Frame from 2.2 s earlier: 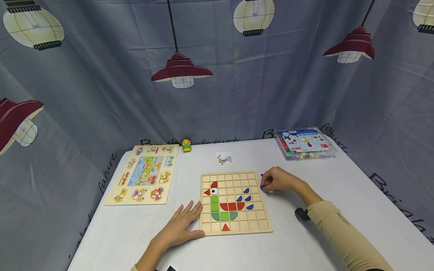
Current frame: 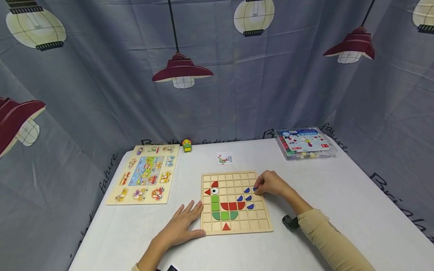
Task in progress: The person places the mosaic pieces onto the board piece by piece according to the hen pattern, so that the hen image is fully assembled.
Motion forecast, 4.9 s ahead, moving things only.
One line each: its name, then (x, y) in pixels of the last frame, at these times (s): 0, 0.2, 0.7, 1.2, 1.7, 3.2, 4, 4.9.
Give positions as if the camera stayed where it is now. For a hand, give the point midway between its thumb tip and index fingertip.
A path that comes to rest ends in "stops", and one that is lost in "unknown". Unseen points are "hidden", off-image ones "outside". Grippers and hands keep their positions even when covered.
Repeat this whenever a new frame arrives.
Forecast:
right hand: (260, 192) (259, 192) (262, 192) (267, 179) (274, 180) (281, 185) (282, 184) (278, 186)

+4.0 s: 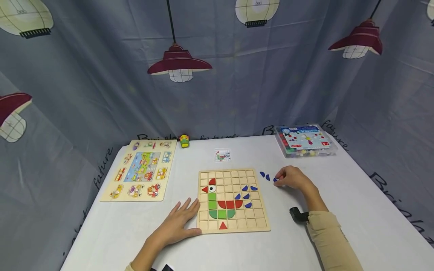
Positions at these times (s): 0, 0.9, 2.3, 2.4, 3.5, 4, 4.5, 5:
blue semicircle mosaic piece: (275, 180) (272, 180) (255, 196) stops
right hand: (280, 183) (277, 184) (261, 200) (261, 200) (260, 200) (261, 200) (261, 201) (266, 184)

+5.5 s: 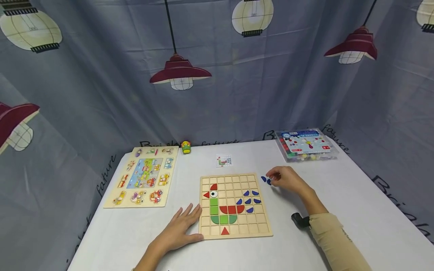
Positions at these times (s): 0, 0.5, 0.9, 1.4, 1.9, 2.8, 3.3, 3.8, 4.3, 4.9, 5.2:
blue semicircle mosaic piece: (269, 181) (269, 181) (268, 180) (269, 180) (269, 180) (269, 181) (268, 182) (267, 187) (261, 204) (257, 209) (258, 208)
right hand: (275, 180) (273, 185) (275, 184) (275, 183) (274, 184) (274, 184) (272, 185) (272, 190) (267, 207) (264, 212) (265, 212)

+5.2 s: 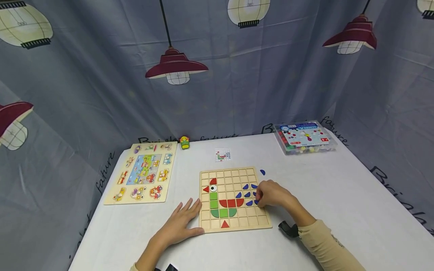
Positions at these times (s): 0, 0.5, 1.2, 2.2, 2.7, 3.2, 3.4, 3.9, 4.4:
right hand: (264, 206) (265, 206) (265, 206) (265, 202) (269, 173) stops

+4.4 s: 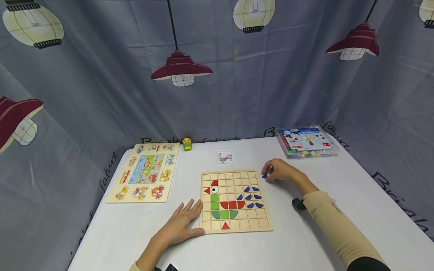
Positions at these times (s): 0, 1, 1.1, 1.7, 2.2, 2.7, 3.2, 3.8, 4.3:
blue semicircle mosaic piece: (264, 176) (265, 177) (266, 177) (265, 185) (263, 203) (262, 211) (262, 214) (260, 215) hidden
right hand: (269, 178) (271, 180) (271, 180) (271, 187) (268, 206) (267, 215) stops

